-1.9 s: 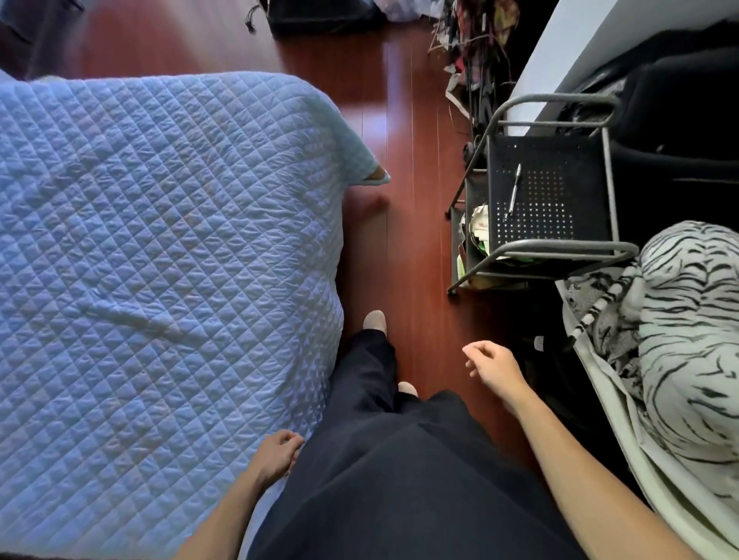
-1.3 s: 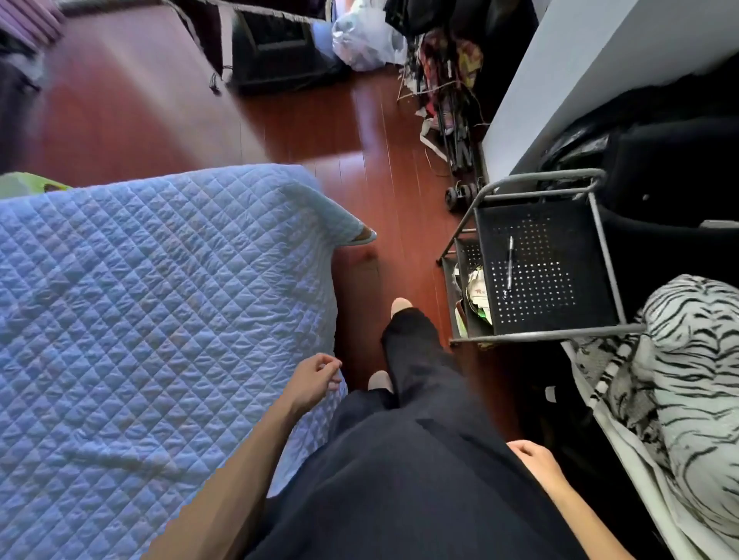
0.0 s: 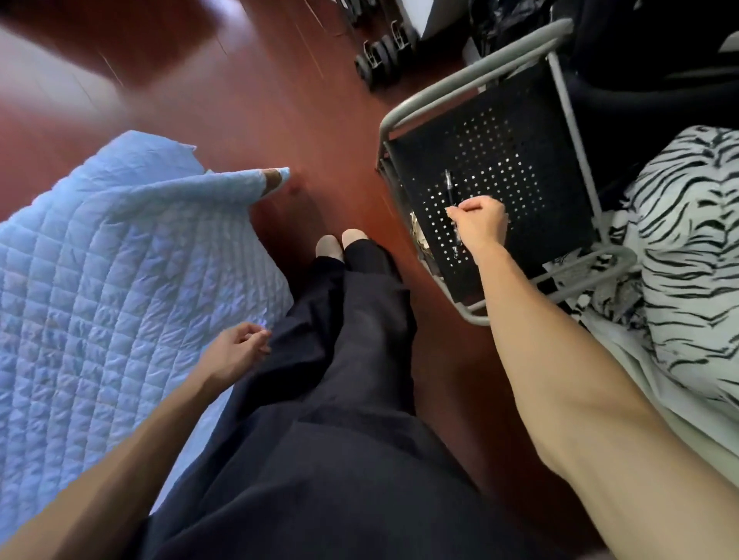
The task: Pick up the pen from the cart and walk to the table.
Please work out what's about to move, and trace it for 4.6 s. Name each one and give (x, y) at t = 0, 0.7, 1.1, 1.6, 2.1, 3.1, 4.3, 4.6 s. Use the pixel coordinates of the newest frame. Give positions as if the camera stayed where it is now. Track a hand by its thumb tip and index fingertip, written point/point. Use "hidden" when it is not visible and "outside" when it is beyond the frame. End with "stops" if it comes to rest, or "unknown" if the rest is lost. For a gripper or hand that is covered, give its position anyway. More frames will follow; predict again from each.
pen barrel with black grip: (454, 215) (454, 219) (402, 225) (277, 183) outside outside outside outside
clear pen cap with clip: (448, 180) (449, 177) (393, 174) (231, 128) outside outside outside outside
left hand: (265, 335)/(269, 343) (270, 317)/(274, 326) (211, 324)/(224, 332) (148, 356)/(158, 363) (22, 208)/(8, 212) outside outside outside
right hand: (450, 211)/(457, 210) (445, 205)/(454, 205) (395, 217)/(401, 217) (259, 177)/(249, 172) outside outside outside outside

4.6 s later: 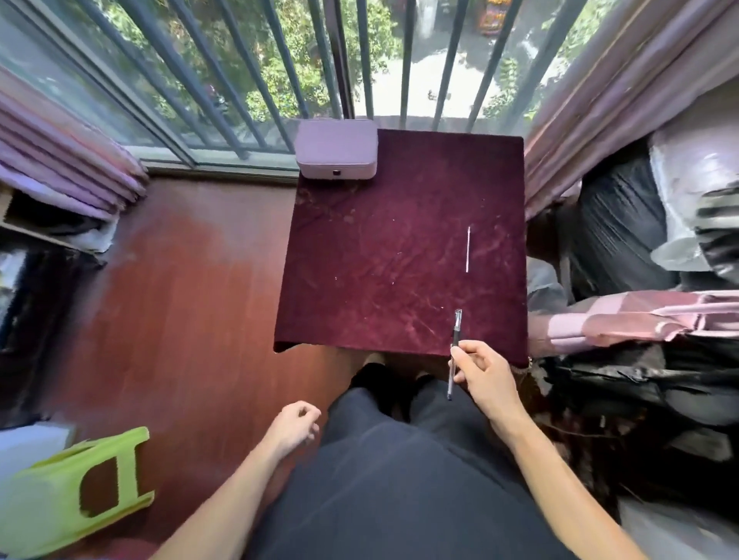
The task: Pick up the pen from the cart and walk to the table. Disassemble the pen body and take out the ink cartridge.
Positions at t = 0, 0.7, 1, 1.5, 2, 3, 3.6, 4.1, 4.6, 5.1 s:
pen barrel with black grip: (453, 360) (408, 327) (400, 316) (399, 302) (390, 300) (389, 296) (384, 284) (383, 285) (385, 286) (388, 290)
clear pen cap with clip: (457, 320) (411, 294) (404, 288) (403, 293) (395, 293) (400, 278) (383, 239) stops
left hand: (313, 418)/(316, 427) (412, 312)/(417, 318) (404, 304)/(410, 308) (401, 307)/(405, 303) (392, 296)/(401, 302) (396, 288)/(401, 291) (384, 285)/(394, 282) (384, 287)/(393, 284) (386, 288)/(394, 285) (389, 289)/(390, 294)
right hand: (454, 351)/(452, 352) (411, 329)/(406, 322) (409, 316)/(407, 311) (406, 292)/(402, 290) (398, 295)/(394, 294) (404, 276)/(398, 278) (385, 233)/(385, 232) (389, 235)/(387, 233) (399, 236)/(395, 233) (391, 281)/(390, 284)

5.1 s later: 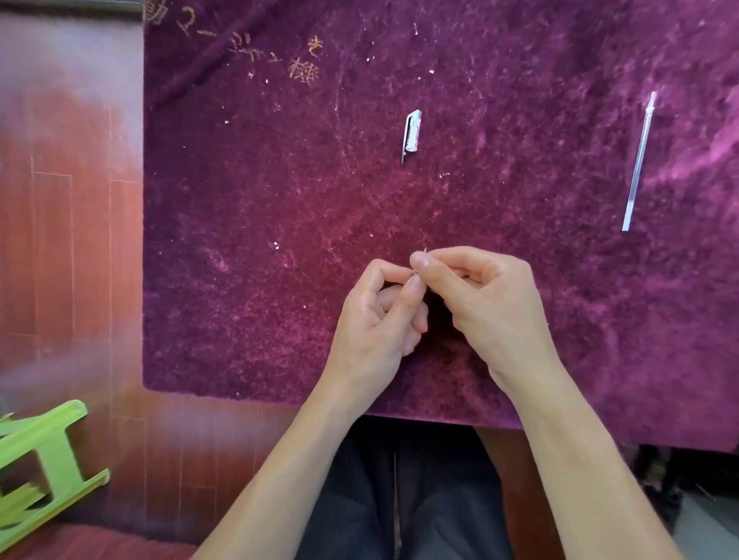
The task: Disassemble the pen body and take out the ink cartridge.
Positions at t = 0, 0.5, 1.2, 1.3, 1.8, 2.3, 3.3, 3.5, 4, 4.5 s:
pen barrel with black grip: (413, 278) (431, 287) (445, 296) (443, 294) (441, 292) (435, 286) (429, 282) (431, 280) (429, 278) (424, 276)
small metal pen nose cone: (420, 261) (440, 274) (451, 285) (449, 285) (447, 282) (444, 272) (436, 270) (441, 262) (463, 206) (439, 135)
left hand: (416, 279)/(418, 289) (435, 293)/(435, 304) (438, 297)/(445, 311) (436, 296)/(444, 312) (432, 296)/(441, 306) (425, 294)/(430, 306) (420, 290)/(428, 301) (420, 292)/(428, 301) (419, 289)/(427, 298) (419, 284)/(426, 297)
right hand: (423, 258)/(419, 264) (447, 269)/(440, 280) (459, 280)/(448, 282) (460, 279)/(443, 279) (459, 270)/(443, 274) (460, 257)/(440, 267) (444, 268)/(438, 273) (446, 261)/(442, 267) (473, 204)/(465, 201) (442, 141)/(438, 129)

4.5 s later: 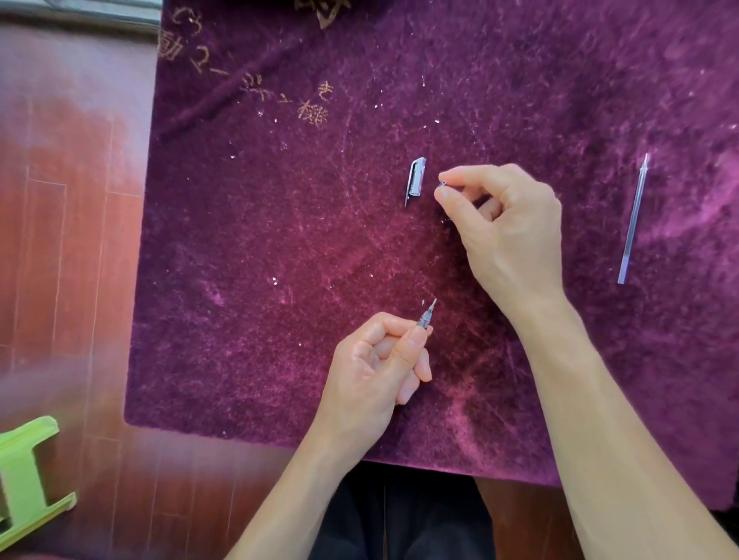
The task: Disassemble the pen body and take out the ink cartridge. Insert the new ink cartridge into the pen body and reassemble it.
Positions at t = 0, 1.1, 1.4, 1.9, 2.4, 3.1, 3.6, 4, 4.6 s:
pen barrel with black grip: (424, 322) (422, 322) (422, 322) (428, 328) (431, 329) (437, 331) (432, 324) (432, 318) (468, 295)
thin ink cartridge: (431, 308) (429, 308) (430, 308) (439, 319) (444, 328) (511, 290) (546, 314) (615, 241) (680, 227)
left hand: (419, 331)/(425, 343) (418, 330)/(422, 343) (415, 330)/(422, 343) (424, 337)/(430, 349) (425, 340)/(430, 350) (429, 342)/(431, 354) (427, 337)/(427, 347) (429, 328)/(430, 345) (467, 306)/(470, 319)
right hand: (446, 190)/(442, 178) (442, 194)/(444, 171) (483, 260)/(483, 243) (447, 326)/(439, 316) (450, 325)/(441, 320) (549, 235)/(542, 237) (572, 254)/(566, 261) (623, 174)/(618, 179) (682, 167)/(675, 167)

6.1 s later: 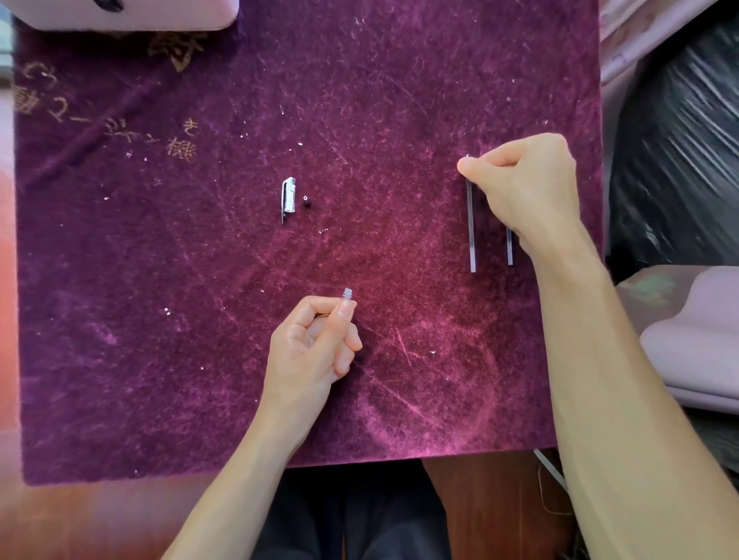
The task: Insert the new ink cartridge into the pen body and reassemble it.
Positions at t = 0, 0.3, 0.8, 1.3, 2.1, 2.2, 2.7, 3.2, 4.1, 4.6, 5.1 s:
pen barrel with black grip: (346, 296) (351, 297) (363, 305) (364, 311) (365, 310) (364, 310) (363, 312) (341, 297) (323, 290) (343, 298) (354, 305)
small metal pen nose cone: (306, 200) (306, 200) (306, 200) (306, 200) (306, 200) (306, 200) (306, 200) (306, 200) (307, 200) (371, 252) (365, 270)
thin ink cartridge: (471, 215) (424, 235) (415, 255) (405, 266) (380, 279) (373, 290) (364, 303) (335, 285) (302, 276) (335, 285) (353, 296)
left hand: (346, 304)/(354, 316) (351, 306)/(358, 315) (364, 315)/(366, 322) (366, 321)/(367, 324) (367, 322)/(366, 324) (367, 322)/(367, 323) (365, 321)/(367, 322) (342, 307)/(350, 311) (322, 298)/(337, 299) (344, 309)/(350, 309) (356, 317)/(358, 315)
right hand: (467, 158)/(468, 175) (438, 175)/(434, 201) (448, 211)/(437, 227) (444, 216)/(432, 233) (415, 231)/(408, 239) (407, 243)/(401, 253) (386, 301)/(376, 302) (389, 273)/(384, 271) (311, 200)/(309, 193) (377, 257)/(372, 251) (375, 276)/(365, 265)

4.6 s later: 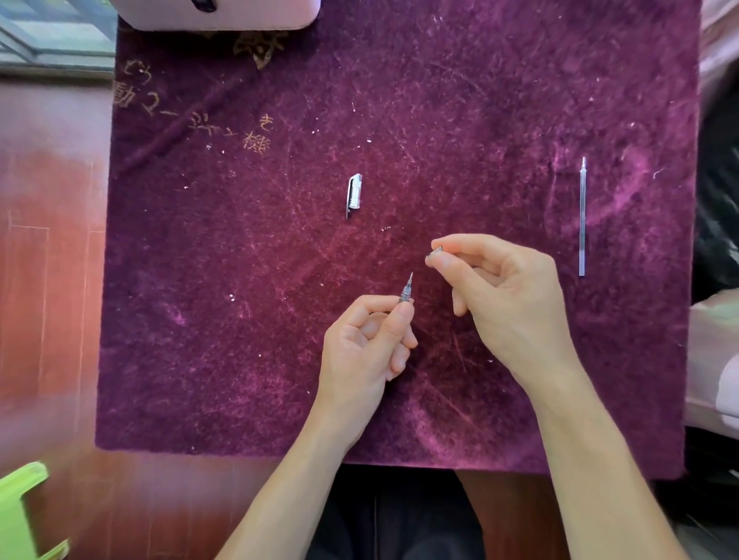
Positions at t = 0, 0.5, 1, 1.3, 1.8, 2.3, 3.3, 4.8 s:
pen barrel with black grip: (405, 297) (415, 305) (414, 306) (416, 308) (421, 311) stops
small metal pen nose cone: (436, 252) (430, 270) (423, 282) (425, 290) (428, 294) (428, 297) stops
thin ink cartridge: (409, 282) (421, 291) (419, 295) hidden hidden hidden hidden hidden
left hand: (406, 308)/(410, 309) (418, 317)/(419, 316) (415, 318)/(415, 313) (419, 321)/(419, 315) (423, 324)/(426, 318) (423, 322)/(427, 317) (426, 324)/(429, 321) (423, 324)/(427, 324)
right hand: (443, 257)/(437, 251) (439, 276)/(430, 264) (433, 289)/(423, 276) (436, 296)/(424, 286) (439, 297)/(423, 295) (439, 302)/(420, 295) (437, 306)/(425, 290) (436, 302)/(423, 299)

